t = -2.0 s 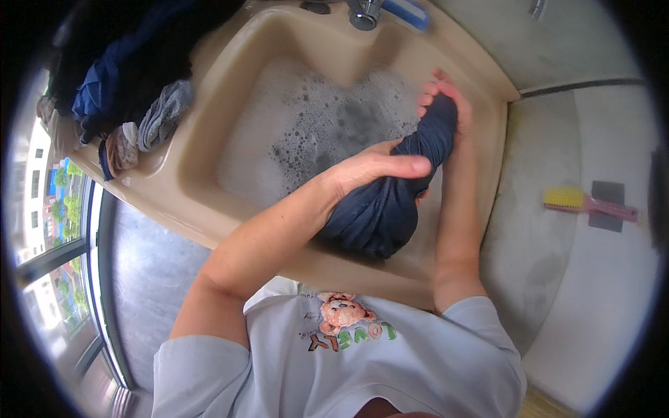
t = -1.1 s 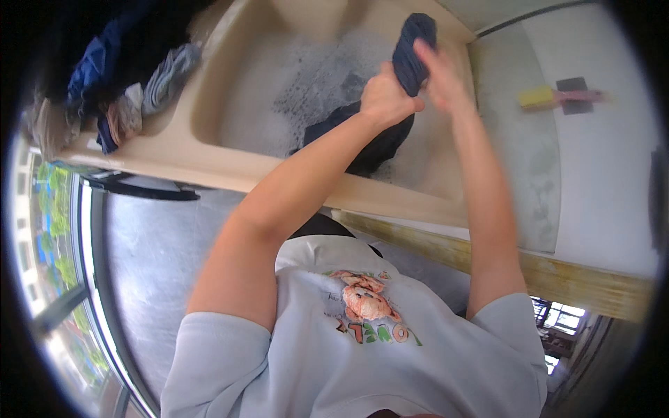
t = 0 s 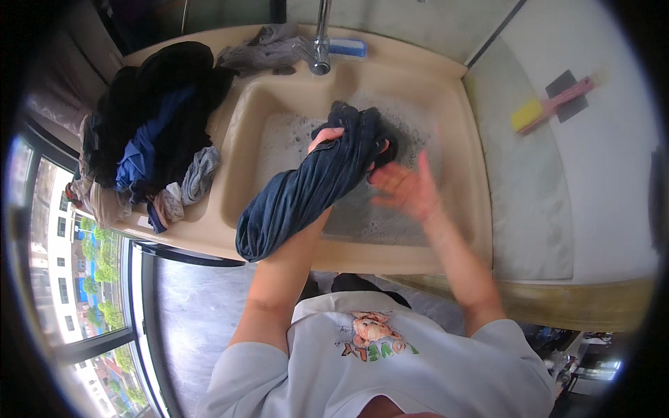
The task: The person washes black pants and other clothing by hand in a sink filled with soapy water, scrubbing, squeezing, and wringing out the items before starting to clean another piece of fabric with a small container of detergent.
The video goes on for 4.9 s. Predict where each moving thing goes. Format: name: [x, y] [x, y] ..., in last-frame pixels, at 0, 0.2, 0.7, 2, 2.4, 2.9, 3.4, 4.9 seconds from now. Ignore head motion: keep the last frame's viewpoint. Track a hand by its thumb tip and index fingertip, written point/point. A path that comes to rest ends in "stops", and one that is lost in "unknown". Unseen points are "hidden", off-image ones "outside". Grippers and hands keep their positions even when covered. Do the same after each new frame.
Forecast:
dark navy-black pants: [319, 180] [350, 175] [374, 210] [363, 187] [361, 189] [368, 182] [371, 173] [400, 109]
left hand: [340, 132]/[371, 131] [360, 131]/[397, 114] [393, 204]/[399, 194] [384, 141]/[358, 134] [379, 126]/[368, 116] [372, 122]/[380, 119] [378, 125]/[383, 121] [320, 111]/[336, 109]
right hand: [424, 153]/[390, 163] [414, 145]/[376, 132] [380, 136]/[391, 129] [365, 126]/[363, 122] [371, 100]/[365, 116] [395, 98]/[369, 106] [380, 92]/[375, 103] [449, 51]/[461, 28]

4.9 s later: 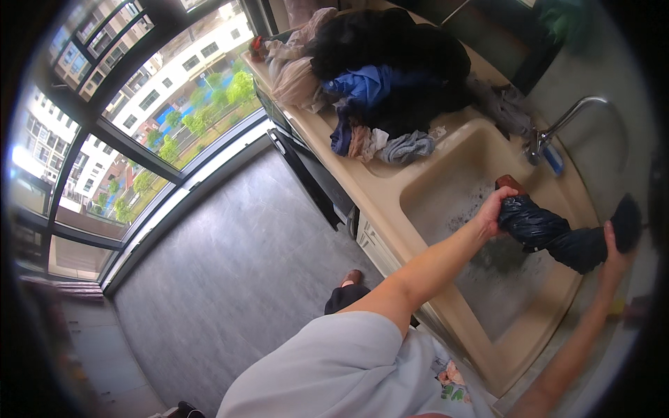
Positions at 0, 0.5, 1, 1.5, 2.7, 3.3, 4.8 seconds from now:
dark navy-black pants: [562, 238] [542, 256] [519, 260] [499, 246] [510, 250] [473, 139] [430, 43]
left hand: [517, 190]/[526, 198] [534, 211]/[538, 207] [522, 324]/[539, 311] [515, 306]/[526, 301] [520, 305]/[529, 289] [436, 73]/[427, 69] [513, 135]/[526, 121]
right hand: [614, 227]/[629, 217] [580, 251]/[575, 253] [543, 213]/[538, 218] [510, 204]/[517, 192] [516, 221]/[530, 204] [551, 138]/[548, 123] [481, 286]/[481, 281]

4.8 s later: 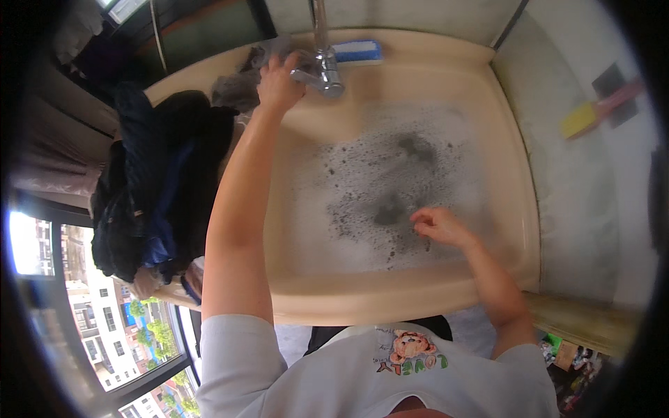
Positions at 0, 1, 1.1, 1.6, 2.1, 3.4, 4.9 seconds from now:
gray cloth: [251, 78] [410, 152] [424, 138] [449, 130] [380, 79] [454, 88] [310, 111]
blue and white scrub brush: [355, 51] [355, 51] [355, 51] [363, 66] [355, 183] [339, 189] [339, 184]
left hand: [298, 86]/[296, 58] [374, 134]/[387, 109] [367, 90]/[378, 67] [369, 76]/[373, 58] [356, 203]/[343, 176] [346, 204]/[333, 185] [345, 202]/[333, 180]
right hand: [418, 227]/[415, 221] [430, 136]/[408, 137] [444, 134]/[427, 134] [467, 112]/[455, 113] [342, 44]/[338, 36] [464, 77]/[472, 78] [321, 138]/[313, 137]

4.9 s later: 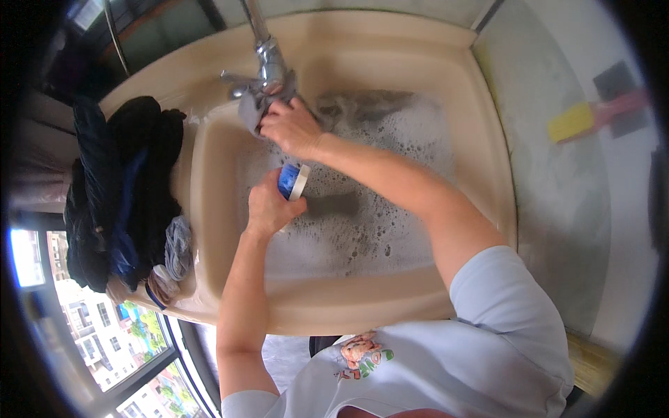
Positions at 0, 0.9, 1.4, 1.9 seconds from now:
gray cloth: [261, 104] [404, 80] [411, 111] [406, 172]
blue and white scrub brush: [293, 183] [291, 186] [276, 171] [226, 56]
left hand: [300, 202]/[288, 178] [295, 202]/[284, 182] [286, 183]/[273, 166] [246, 61]/[221, 52]
right hand: [275, 133]/[267, 131] [423, 67]/[425, 47] [431, 139]/[427, 129] [412, 184]/[412, 174]

